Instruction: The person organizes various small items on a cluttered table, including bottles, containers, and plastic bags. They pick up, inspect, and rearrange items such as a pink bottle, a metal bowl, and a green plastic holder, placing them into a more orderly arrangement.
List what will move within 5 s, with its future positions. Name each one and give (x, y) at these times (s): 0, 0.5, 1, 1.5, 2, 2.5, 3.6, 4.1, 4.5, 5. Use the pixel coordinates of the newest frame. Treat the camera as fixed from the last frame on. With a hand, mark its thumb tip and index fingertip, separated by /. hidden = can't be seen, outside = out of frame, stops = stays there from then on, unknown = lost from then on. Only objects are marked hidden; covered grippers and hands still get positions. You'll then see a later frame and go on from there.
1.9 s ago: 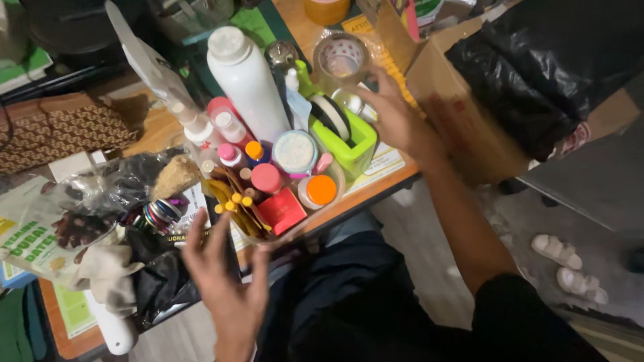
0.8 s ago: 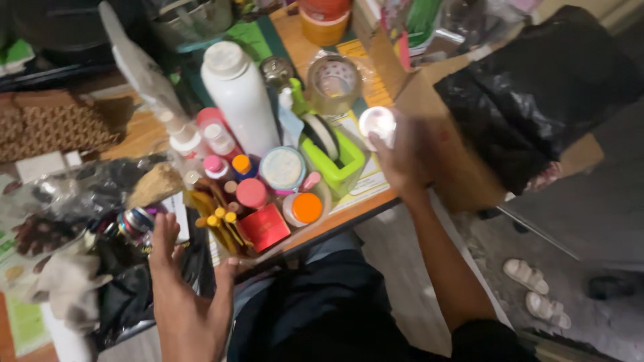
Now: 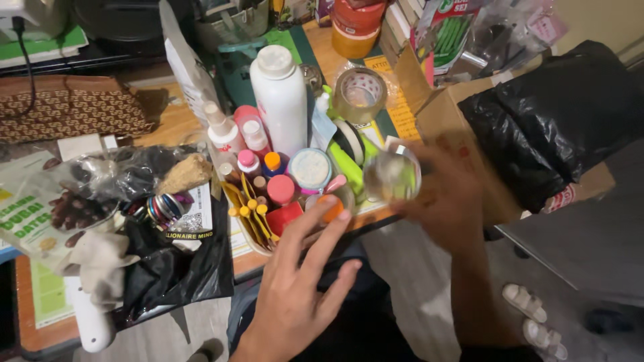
small glass jar with white lid: (390, 177) (361, 91) (361, 89) (368, 106) (387, 136) (391, 142) stops
roll of clear packing tape: (359, 93) (359, 93) (359, 93) (366, 103) (388, 133) (395, 142) stops
small pink and white patterned box: (398, 150) (398, 150) (398, 150) (398, 150) hidden hidden (287, 225) (284, 219) (284, 219) (291, 212)
left hand: (350, 266)/(335, 219) (279, 287)/(265, 257) (277, 285)/(264, 256) (283, 287)/(274, 262) (348, 285)/(352, 263) (395, 238)/(404, 210) (346, 318)/(356, 305) (266, 269)/(269, 244) (265, 263)/(268, 236) (266, 257)/(220, 234)
right hand: (394, 186)/(403, 144) (357, 102)/(365, 77) (351, 113)/(369, 57) (356, 129)/(373, 79) (382, 160)/(403, 109) (405, 185)/(432, 154) (304, 239)/(295, 212) (299, 201)/(302, 198) (300, 214)/(302, 209) (395, 129)/(400, 114)

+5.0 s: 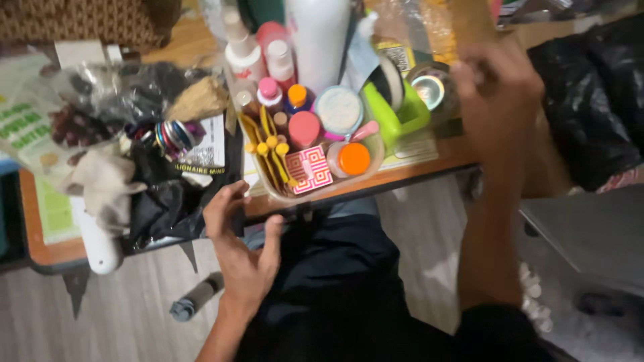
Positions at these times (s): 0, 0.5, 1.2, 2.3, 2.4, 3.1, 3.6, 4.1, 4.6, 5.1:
clear plastic tray of toiletries: (309, 131) (309, 131) (316, 132) (313, 123) (316, 122) (308, 126) (308, 126) (326, 127) (328, 113) (334, 99)
small glass jar with white lid: (428, 92) (429, 107) (448, 122) (448, 122) (448, 122) (448, 122) (448, 122) (452, 135) (453, 149) (457, 159)
roll of clear packing tape: (432, 90) (437, 103) (451, 121) (451, 121) (451, 121) (451, 121) (451, 121) (458, 132) (453, 148) (453, 157)
chrome desk bell with black base: outside outside hidden (564, 2) (568, 74) (206, 138) (158, 138) stops
piece of clear bubble wrap: (418, 22) (418, 22) hidden outside (545, 43) (155, 133) (163, 121) stops
left hand: (277, 215)/(227, 186) (293, 213)/(266, 175) (304, 204)/(263, 166) (303, 192)/(252, 139) (300, 188)/(252, 136) (227, 257)/(204, 234) (277, 234)/(250, 207) (313, 198)/(255, 134) (314, 186)/(263, 130) (328, 175)/(272, 111)
right hand: (447, 79)/(458, 59) (421, 106)/(419, 96) outside (525, 46)/(568, 2) (568, 97)/(596, 46) (158, 192)/(169, 93) (212, 212)/(200, 160) (439, 165)/(475, 107) (435, 172)/(465, 124) (428, 180)/(467, 137)

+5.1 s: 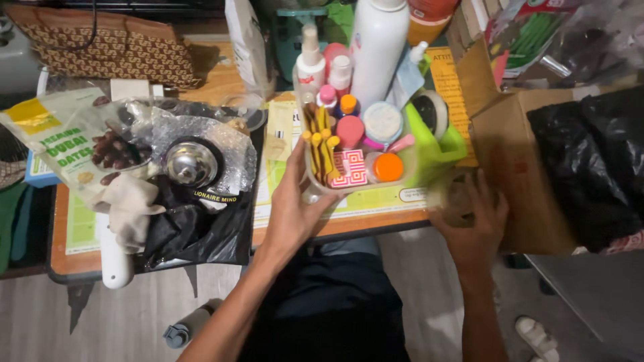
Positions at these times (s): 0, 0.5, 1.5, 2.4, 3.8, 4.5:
clear plastic tray of toiletries: (355, 131) (361, 128) (358, 120) (363, 116) stops
small glass jar with white lid: (458, 201) (460, 205) (446, 208) (310, 212) (310, 198) (310, 198)
roll of clear packing tape: (454, 199) (455, 204) (441, 206) (310, 212) (312, 200) (309, 198)
green tape dispenser: (433, 127) (433, 127) (433, 127) (433, 127) (446, 163) (447, 170)
left hand: (344, 195)/(303, 136) (348, 190)/(309, 130) (346, 177)/(303, 117) (298, 227)/(282, 187) (330, 233)/(296, 186) (431, 226)/(430, 191)
right hand: (432, 214)/(466, 176) (428, 218)/(462, 193) (420, 224)/(445, 197) (304, 248)/(305, 210) (416, 202)/(465, 197) (486, 140)/(469, 127)

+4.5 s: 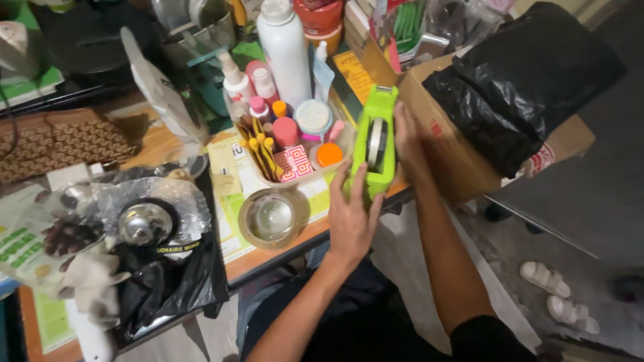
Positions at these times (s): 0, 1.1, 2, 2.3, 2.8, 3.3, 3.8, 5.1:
clear plastic tray of toiletries: (291, 132) (291, 132) (291, 132) (291, 132) (291, 132) (291, 132) (298, 117) (300, 90)
green tape dispenser: (375, 143) (395, 183) (390, 111) (372, 81) (370, 42) (349, 57) stops
left hand: (382, 194)/(365, 164) (348, 195)/(336, 165) (379, 172)/(373, 137) (374, 143)/(365, 118) (377, 101)/(357, 85) (278, 207)/(268, 186) (268, 165)/(259, 151) (235, 108)/(234, 102)
right hand: (401, 108)/(386, 103) (406, 215)/(445, 191) (395, 179)/(424, 155) (385, 141)/(393, 139) (390, 106)/(392, 106) (354, 171)/(362, 149) (340, 157)/(352, 134) (345, 182)/(348, 175)

